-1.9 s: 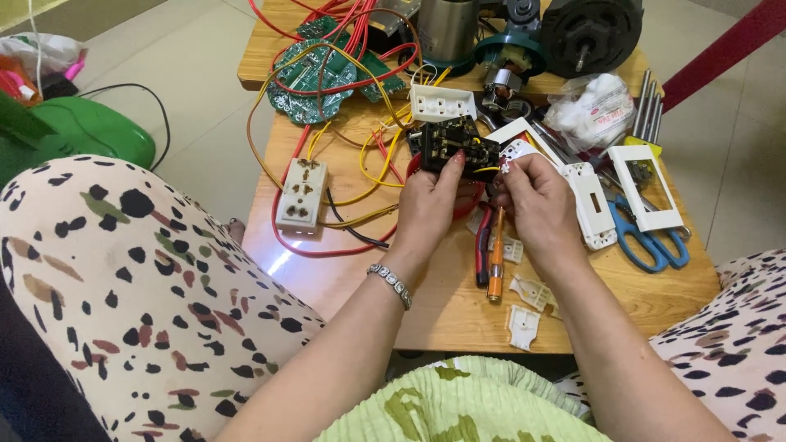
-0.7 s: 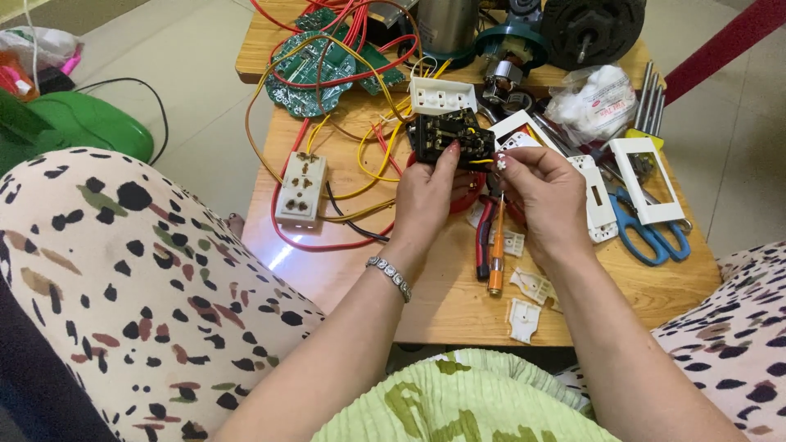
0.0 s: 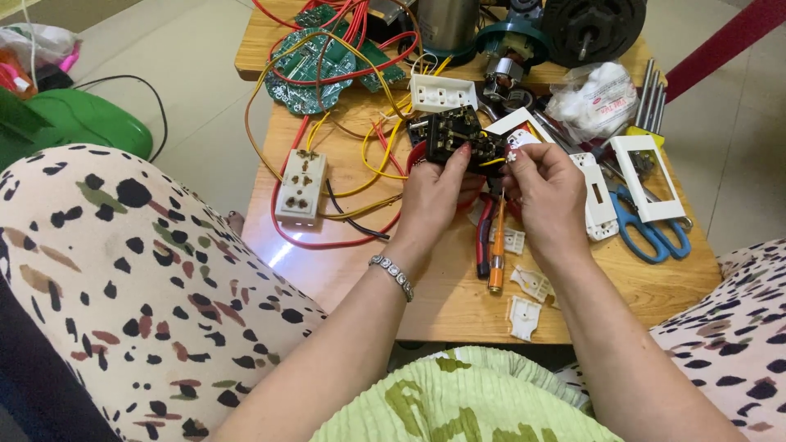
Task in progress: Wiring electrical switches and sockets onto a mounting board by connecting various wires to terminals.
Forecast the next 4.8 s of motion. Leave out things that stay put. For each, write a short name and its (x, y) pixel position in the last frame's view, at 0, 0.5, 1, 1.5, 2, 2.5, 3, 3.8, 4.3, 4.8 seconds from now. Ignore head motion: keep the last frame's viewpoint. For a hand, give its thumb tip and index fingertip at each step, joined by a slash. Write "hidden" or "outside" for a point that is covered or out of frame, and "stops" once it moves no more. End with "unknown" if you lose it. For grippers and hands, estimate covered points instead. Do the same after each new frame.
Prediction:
black switch and socket board: (467, 145) (455, 146) (466, 150) (466, 150) (467, 149) (460, 144) (463, 142) (453, 153) (458, 155) (459, 161)
yellow wire: (494, 161) (487, 153) (492, 160) (491, 157) (484, 156) (477, 160) (469, 164) (474, 164) (475, 163) (486, 161)
left hand: (477, 151)/(482, 189) (449, 142)/(463, 167) (472, 153)/(481, 181) (467, 152)/(476, 177) (461, 151)/(467, 179) (453, 145)/(466, 175) (453, 144)/(459, 177) (441, 145)/(447, 171) (448, 149)/(455, 173) (452, 152)/(462, 177)
right hand: (513, 152)/(511, 158) (487, 164)/(490, 152) (501, 158)/(502, 154) (495, 163)/(495, 162) (483, 159)/(480, 168) (471, 168)/(470, 166) (470, 172)/(470, 163) (484, 168)/(484, 162) (484, 173)/(484, 167) (496, 165)/(491, 160)

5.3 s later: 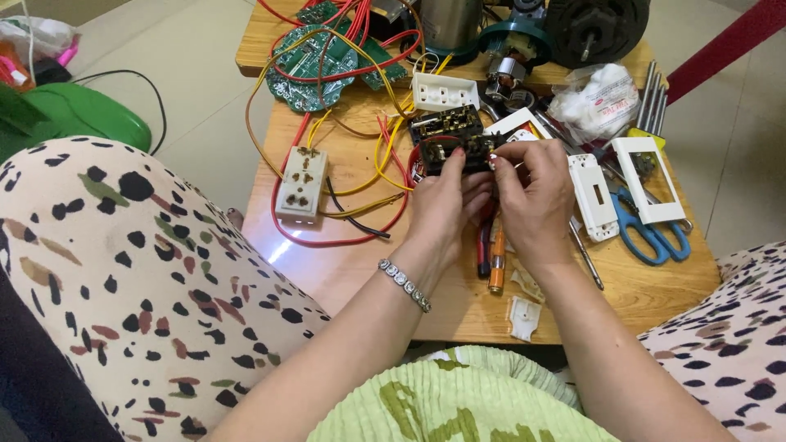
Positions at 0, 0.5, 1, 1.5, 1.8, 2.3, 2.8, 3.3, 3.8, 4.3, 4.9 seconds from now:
left hand: (457, 145)/(463, 171) (464, 148)/(469, 172) (465, 149)/(470, 175) (468, 148)/(473, 175) (466, 146)/(468, 173) (469, 142)/(476, 167) (464, 142)/(470, 165) (460, 150)/(465, 174) (468, 154)/(470, 181) stops
right hand: (500, 161)/(499, 157) (498, 167)/(498, 162) (499, 164)/(500, 157) (500, 164)/(502, 161) (492, 165)/(495, 156) (501, 154)/(502, 149) (486, 159)/(484, 152) (489, 166)/(486, 162) (490, 168)/(493, 163) (507, 161)/(507, 153) (517, 157)/(518, 153)

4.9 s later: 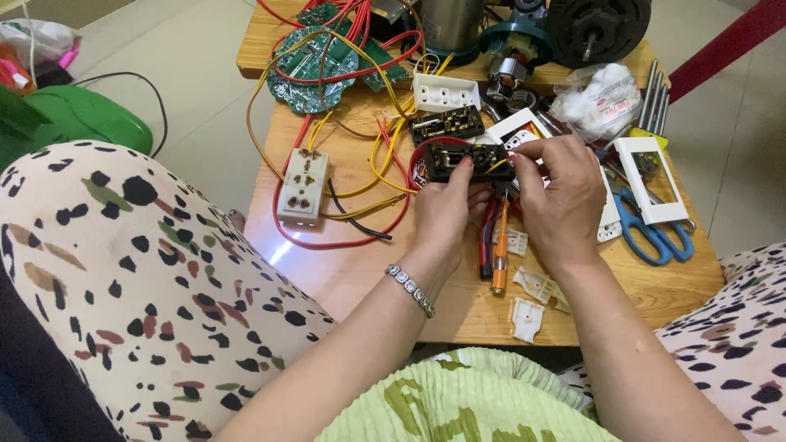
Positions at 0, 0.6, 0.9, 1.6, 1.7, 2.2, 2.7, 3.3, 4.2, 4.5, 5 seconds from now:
black switch and socket board: (468, 162) (459, 161) (461, 163) (456, 164) (455, 165) (453, 161) (451, 156) (453, 158) (461, 164) stops
yellow wire: (497, 165) (489, 166) (489, 168) (483, 169) (482, 170) (480, 171) (473, 171) (478, 172) (489, 170) stops
left hand: (467, 157)/(468, 185) (458, 158)/(459, 183) (461, 160)/(462, 187) (461, 163)/(462, 190) (458, 162)/(462, 188) (454, 154)/(458, 181) (450, 151)/(452, 179) (455, 154)/(460, 181) stops
right hand: (516, 159)/(516, 155) (518, 152)/(514, 160) (507, 157)/(500, 169) (495, 166)/(488, 170) (495, 168)/(488, 172) (497, 174)/(487, 178) (489, 184)/(484, 183) (488, 178)/(485, 182) (509, 168)/(500, 171) stops

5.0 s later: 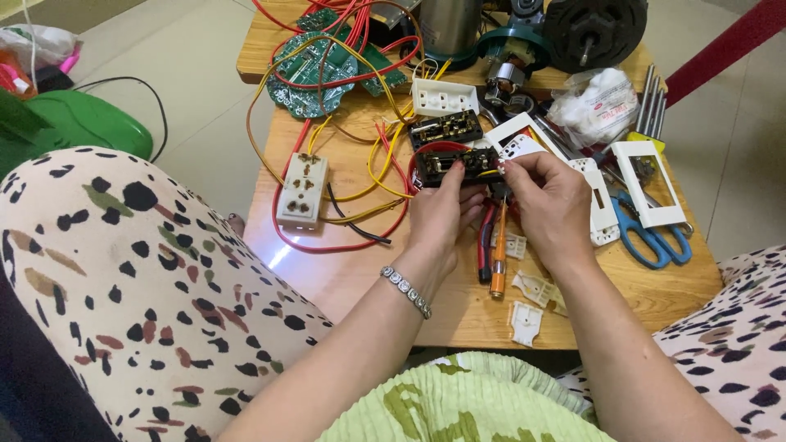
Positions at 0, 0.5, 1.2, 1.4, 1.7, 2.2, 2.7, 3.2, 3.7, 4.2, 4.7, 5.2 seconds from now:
black switch and socket board: (459, 166) (460, 163) (457, 162) (459, 164) (461, 162) (461, 159) (459, 159) (460, 158) (466, 154) (471, 154) (479, 150) (472, 142)
yellow wire: (489, 172) (489, 170) (481, 167) (483, 167) (484, 166) (485, 165) (476, 174) (483, 169) (486, 169) (492, 167) (503, 163) (495, 155)
left hand: (459, 157)/(461, 186) (463, 156)/(463, 185) (456, 154)/(458, 180) (459, 155)/(461, 180) (463, 155)/(463, 181) (458, 154)/(457, 181) (456, 151)/(462, 180) (458, 151)/(464, 178) (468, 153)/(469, 181) (476, 156)/(480, 183) (488, 163)/(487, 194) (474, 154)/(480, 178)
right hand: (509, 168)/(504, 172) (508, 166)/(504, 172) (486, 179)/(485, 167) (488, 176)/(489, 166) (488, 174)/(490, 166) (491, 169)/(484, 177) (483, 180)/(485, 182) (493, 176)/(495, 179) (496, 175)/(499, 179) (500, 171)/(508, 174) (510, 165)/(517, 170) (501, 167)/(504, 162)

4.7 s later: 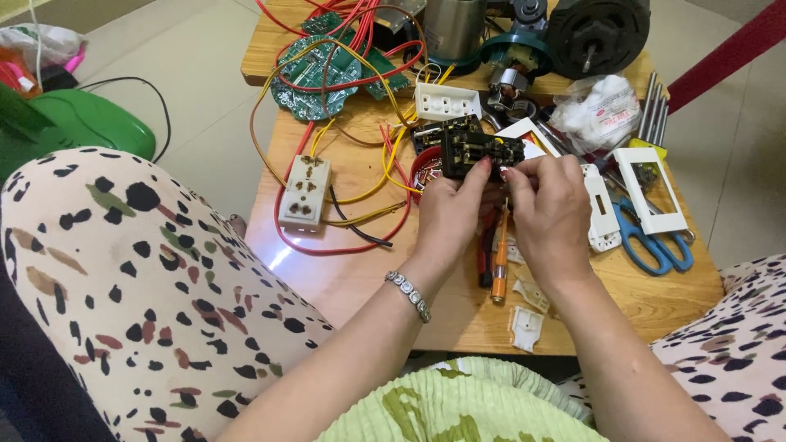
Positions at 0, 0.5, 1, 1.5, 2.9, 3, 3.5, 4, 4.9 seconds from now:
black switch and socket board: (481, 155) (474, 147) (471, 148) (468, 149) (472, 149) (470, 149) (473, 152) (474, 140) (467, 141)
yellow wire: (505, 168) (497, 161) (496, 159) (495, 160) (498, 157) (496, 157) (499, 165) (502, 157) (494, 150)
left hand: (490, 168)/(489, 198) (476, 159)/(482, 183) (476, 154)/(480, 177) (477, 154)/(486, 179) (476, 154)/(480, 170) (476, 154)/(481, 173) (481, 159)/(485, 197) (487, 149)/(488, 168) (480, 154)/(485, 164)
right hand: (511, 170)/(519, 175) (503, 172)/(506, 168) (508, 172)/(506, 165) (508, 173)/(504, 167) (510, 167)/(508, 158) (509, 166)/(504, 160) (512, 170)/(504, 164) (515, 160)/(511, 155) (527, 161)/(531, 150)

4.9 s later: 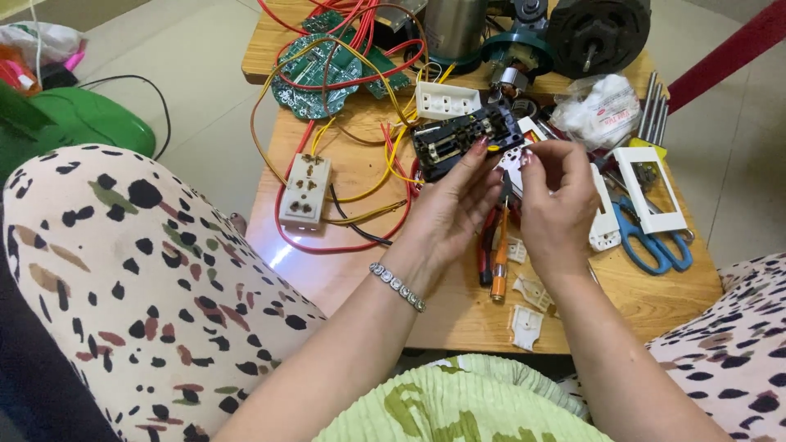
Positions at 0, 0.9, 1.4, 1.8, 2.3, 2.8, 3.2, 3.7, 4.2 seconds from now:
black switch and socket board: (468, 139) (481, 140) (491, 151) (493, 156) (497, 157) (498, 164) (505, 169) (519, 175) (510, 161)
yellow wire: (495, 149) (502, 154) (512, 172) (512, 178) (511, 181) (510, 189) (515, 197) (523, 205) (518, 191)
left hand: (481, 152)/(487, 162) (488, 150)/(493, 166) (501, 169)/(498, 178) (502, 172)/(500, 178) (499, 177)/(498, 184) (498, 185)/(500, 186) (504, 189)/(506, 194) (512, 200)/(516, 202) (503, 185)/(509, 183)
right hand: (528, 159)/(533, 149) (507, 167)/(504, 165) (507, 180)/(504, 193) (500, 186)/(498, 198) (508, 188)/(500, 191) (509, 178)/(492, 195) (500, 191)/(494, 204) (503, 193)/(492, 200) (528, 171)/(520, 172)

